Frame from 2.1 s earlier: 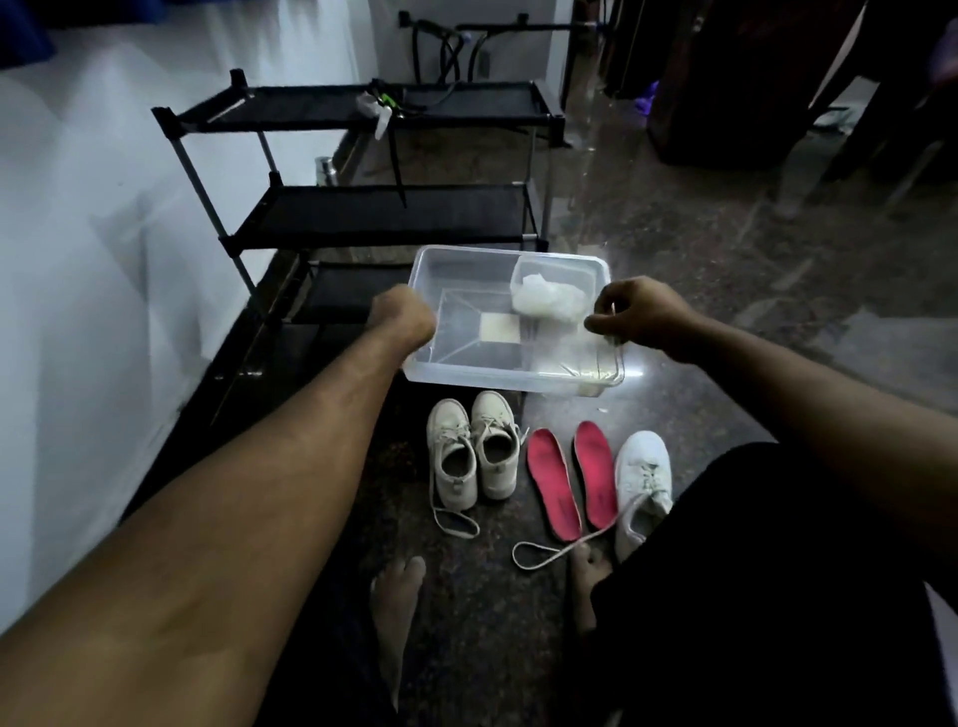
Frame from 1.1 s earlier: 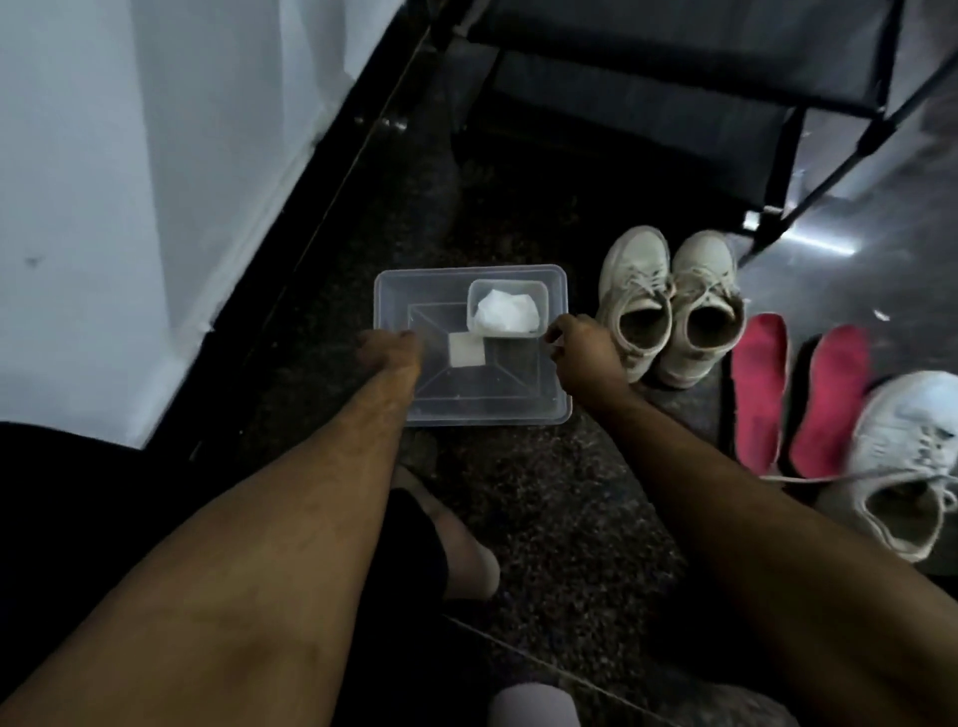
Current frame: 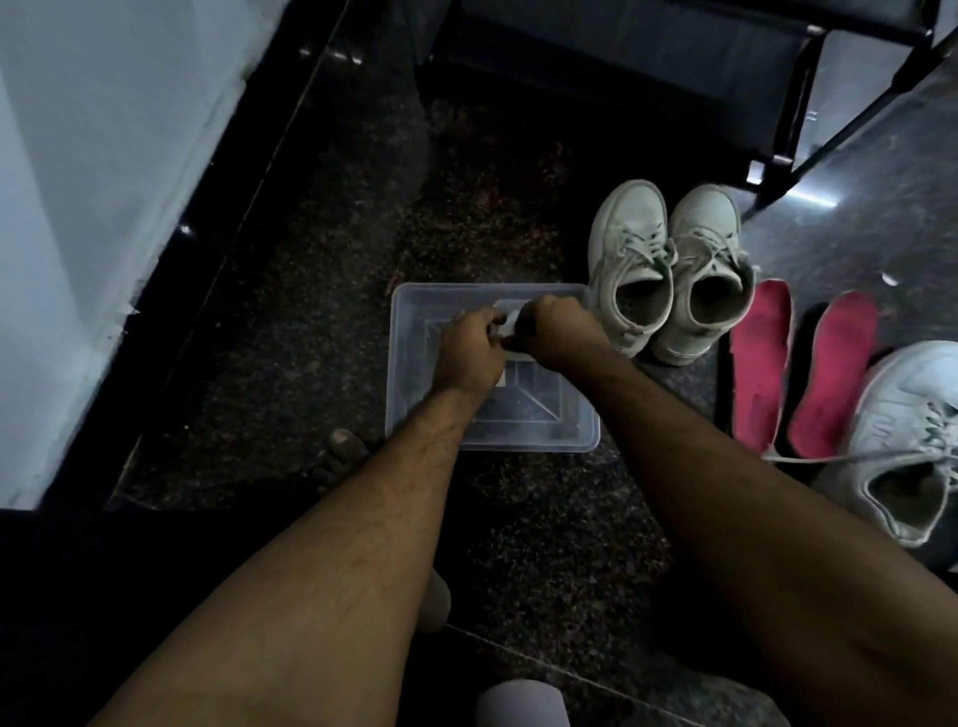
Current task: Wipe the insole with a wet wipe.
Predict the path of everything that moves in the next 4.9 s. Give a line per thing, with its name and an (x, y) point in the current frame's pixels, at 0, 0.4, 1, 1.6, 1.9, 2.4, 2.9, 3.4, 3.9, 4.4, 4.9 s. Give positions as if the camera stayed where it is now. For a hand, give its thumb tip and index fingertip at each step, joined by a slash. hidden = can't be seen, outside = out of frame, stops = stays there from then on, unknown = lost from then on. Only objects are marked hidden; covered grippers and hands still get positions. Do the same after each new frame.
small clear tub of wipes: (515, 330) (518, 332) (549, 336) stops
white wet wipe: (510, 322) (514, 332) (547, 311) (550, 314) (545, 320) (549, 307) (550, 266) (780, 213) hidden outside outside
left hand: (492, 331)/(499, 314) (492, 335)/(500, 312) (548, 334)/(539, 314) (528, 316)/(529, 310) (544, 342)/(538, 296) (532, 271)/(533, 275) (506, 207)/(513, 232) (701, 44)/(647, 168) unknown
right hand: (500, 339)/(521, 340) (528, 318)/(534, 319) (570, 290)/(561, 303) (568, 295)/(562, 290) (554, 297)/(558, 297) (562, 303)/(549, 297) (576, 245)/(575, 261) (910, 48)/(886, 137) unknown

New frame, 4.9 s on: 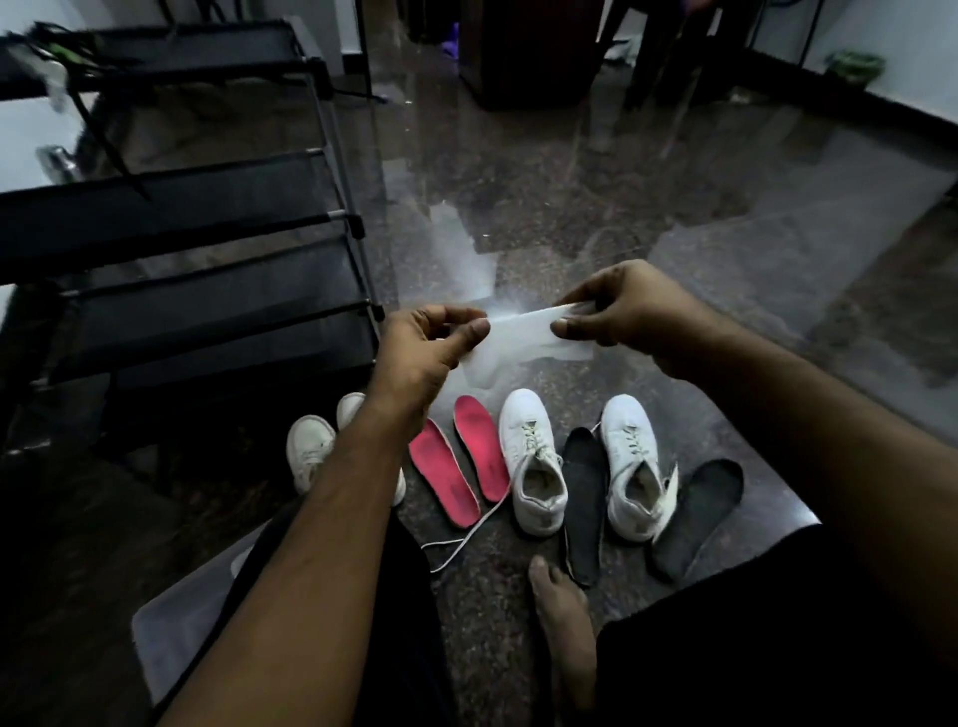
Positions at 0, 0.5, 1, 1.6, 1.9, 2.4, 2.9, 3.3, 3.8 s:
white wet wipe: (516, 340) (511, 337) (481, 337) (484, 441) (497, 474) (509, 470) (501, 459) (483, 456) (422, 458)
red insole: (443, 472) (443, 472) (443, 472) (443, 472) (441, 467) (441, 471) (448, 464) (437, 494) (431, 515)
left hand: (484, 328)/(481, 323) (507, 335)/(510, 352) (407, 314)/(418, 338) (439, 459)/(433, 470) (449, 480)/(421, 485) (449, 488)/(434, 494) (471, 489)/(433, 487) (444, 510)/(428, 514) (420, 528)/(411, 531)
right hand: (551, 327)/(552, 313) (486, 379)/(493, 355) (478, 319)/(476, 335) (484, 428)/(476, 428) (498, 459)/(501, 462) (518, 449)/(523, 452) (505, 443)/(506, 446) (484, 446)/(484, 443) (434, 465)/(423, 457)

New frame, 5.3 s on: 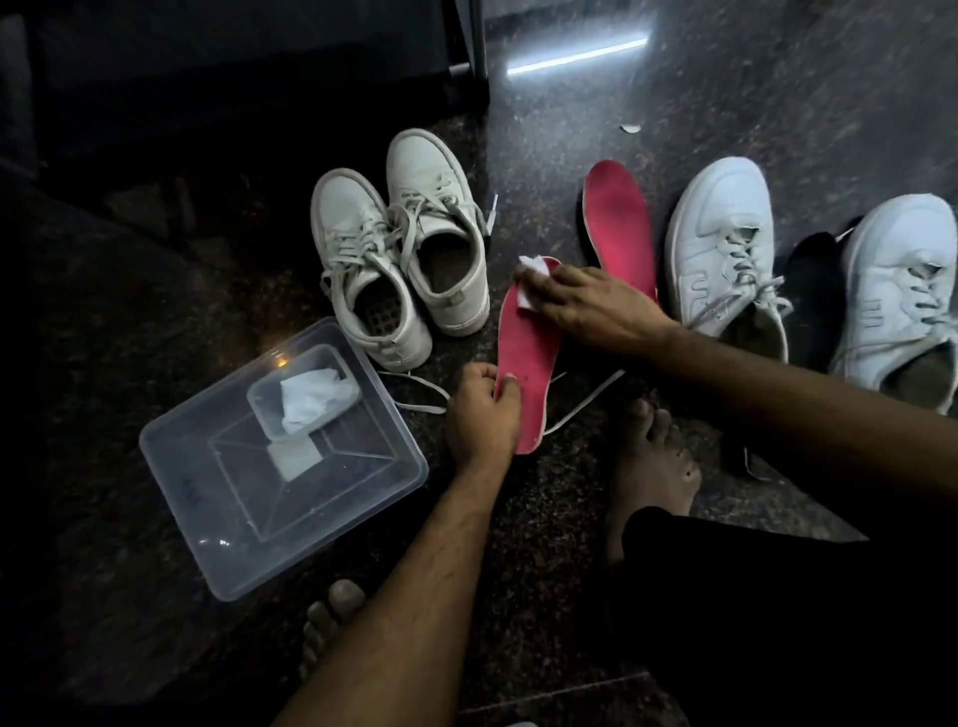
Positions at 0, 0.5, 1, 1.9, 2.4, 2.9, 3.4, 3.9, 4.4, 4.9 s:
white wet wipe: (531, 280) (536, 327) (545, 294) (518, 305) (516, 326) (513, 341) (496, 355) (537, 352) (538, 314) (536, 257)
red insole: (527, 354) (531, 351) (531, 353) (530, 350) (531, 347) (531, 346) (533, 348) (533, 343) (531, 339) (537, 335)
left hand: (508, 371)/(500, 376) (512, 370)/(503, 373) (511, 377)/(506, 331) (511, 370)/(501, 370) (510, 360)/(505, 371) (508, 362)/(501, 366) (504, 371)/(497, 368) (508, 363)/(500, 367) (517, 357)/(505, 362) (521, 369)/(516, 350)
right hand: (563, 316)/(541, 297) (549, 352)/(533, 337) (559, 302)/(558, 296) (537, 312)/(521, 296) (531, 337)/(522, 329) (531, 359)/(528, 347) (520, 369)/(516, 364) (565, 367)/(548, 354) (546, 335)/(542, 310) (547, 274)/(535, 253)

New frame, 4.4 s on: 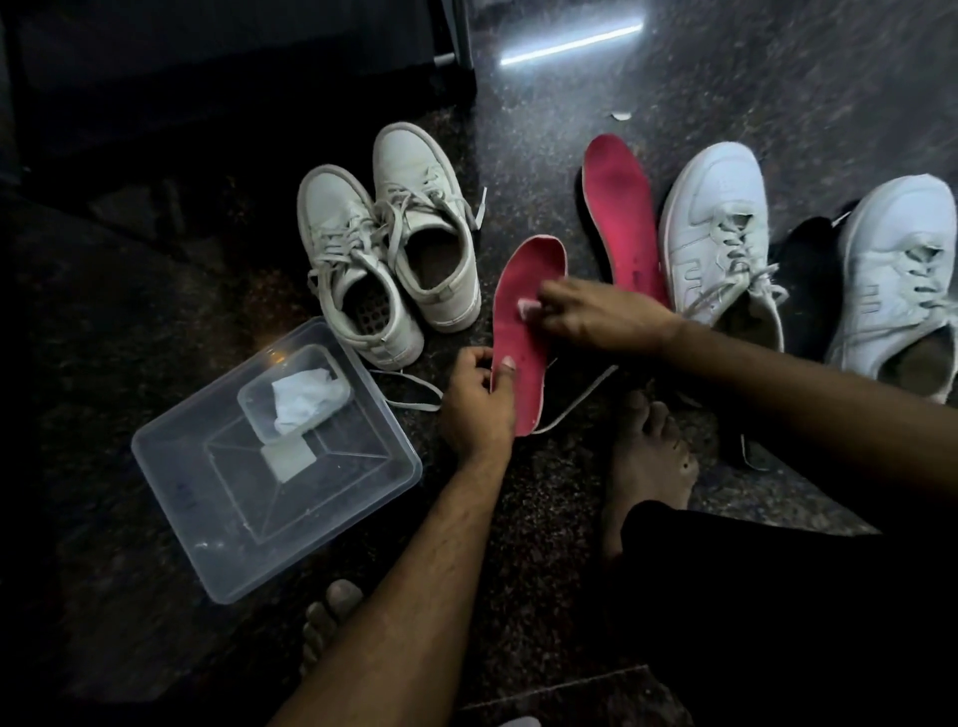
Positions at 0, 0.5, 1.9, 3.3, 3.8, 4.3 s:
white wet wipe: (530, 309) (526, 251) (509, 281) (492, 310) (525, 287) (542, 224)
red insole: (524, 334) (530, 329) (526, 296) (536, 292) (544, 289) (532, 324)
left hand: (510, 352)/(497, 357) (514, 365)/(508, 345) (502, 376)/(495, 392) (484, 378)/(483, 355) (520, 376)/(522, 341) (551, 368)/(514, 343)
right hand: (538, 329)/(534, 304) (537, 267)/(526, 247) (515, 290)/(516, 282) (517, 318)/(497, 309) (545, 293)/(523, 283) (550, 235)/(547, 226)

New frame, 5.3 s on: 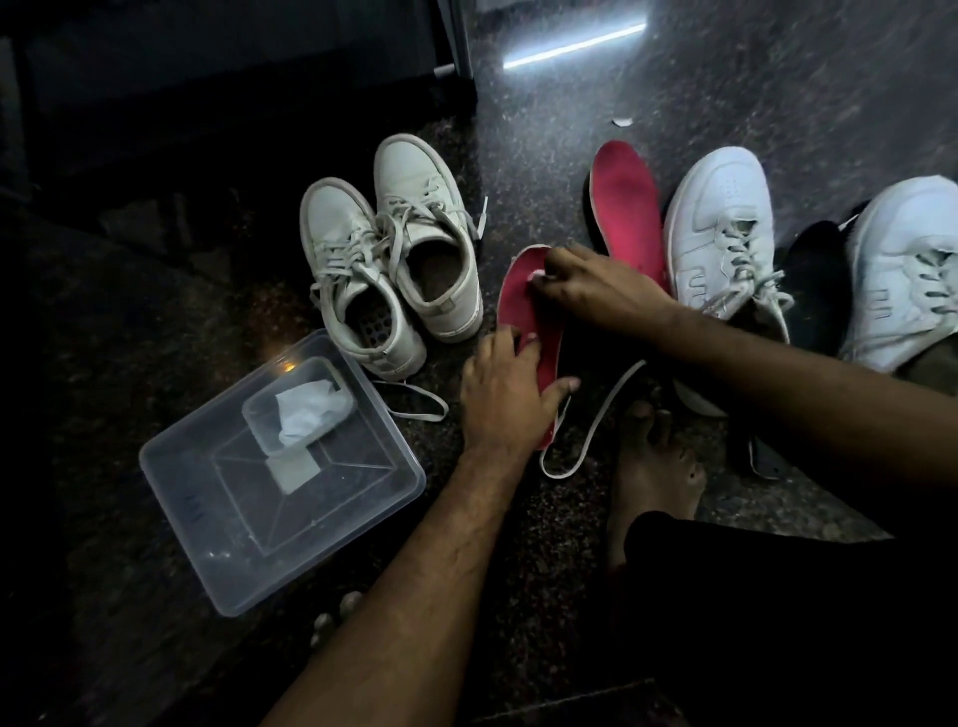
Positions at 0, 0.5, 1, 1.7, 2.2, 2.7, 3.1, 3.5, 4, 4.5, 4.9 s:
white wet wipe: (537, 277) (536, 235) (579, 215) (581, 315) (640, 265) (565, 316) (587, 318) (570, 330) (574, 290) (604, 279) (613, 312)
red insole: (530, 340) (529, 333) (519, 331) (504, 348) stops
red insole: (630, 229) (630, 229) (630, 229) (594, 291) (609, 308) (573, 337) (575, 356) (599, 359) (597, 357) (593, 363) (591, 364)
left hand: (571, 378)/(531, 339) (546, 389)/(529, 351) (534, 379)/(516, 341) (565, 343)/(572, 328) (586, 367)/(574, 357) (551, 384)/(553, 319) (562, 402)/(568, 343) (557, 404)/(571, 336) (565, 400)/(566, 344) (572, 405)/(566, 353) (556, 403)/(552, 356)
right hand: (553, 293)/(549, 277) (547, 244)/(546, 230) (602, 237)/(594, 228) (581, 348)/(566, 331) (638, 255)/(647, 234) (570, 338)/(556, 323) (587, 333)/(585, 309) (578, 343)/(579, 332) (576, 299)/(582, 289) (608, 286)/(614, 279) (614, 315)/(620, 308)

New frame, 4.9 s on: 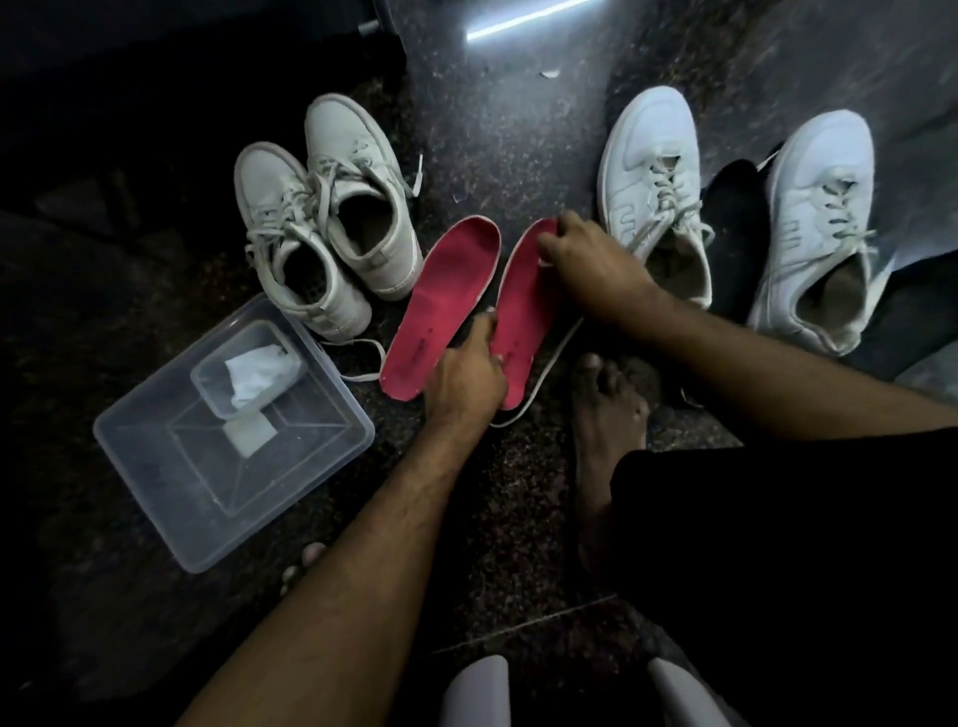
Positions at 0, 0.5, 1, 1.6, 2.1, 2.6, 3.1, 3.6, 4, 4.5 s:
white wet wipe: (545, 261) (528, 242) (513, 224) (506, 263) (490, 311) (516, 311) (537, 249) (533, 239) (518, 249) (523, 257)
red insole: (525, 312) (522, 307) (522, 309) (539, 259) (531, 251) (530, 251) (535, 264) (531, 278) (529, 286) (531, 286)
left hand: (498, 353)/(492, 309) (499, 347)/(490, 308) (501, 345)/(492, 307) (494, 352)/(496, 349) (498, 344)/(492, 342) (499, 349)/(487, 336) (503, 345)/(494, 334) (507, 342)/(494, 345) (520, 338)/(489, 294) (515, 350)/(502, 287)
right hand: (546, 263)/(552, 257) (546, 254)/(547, 245) (518, 228)/(525, 223) (514, 271)/(507, 261) (505, 321)/(502, 318) (518, 325)/(518, 319) (540, 250)/(551, 247) (534, 244)/(536, 237) (519, 256)/(515, 244) (534, 260)/(534, 253)

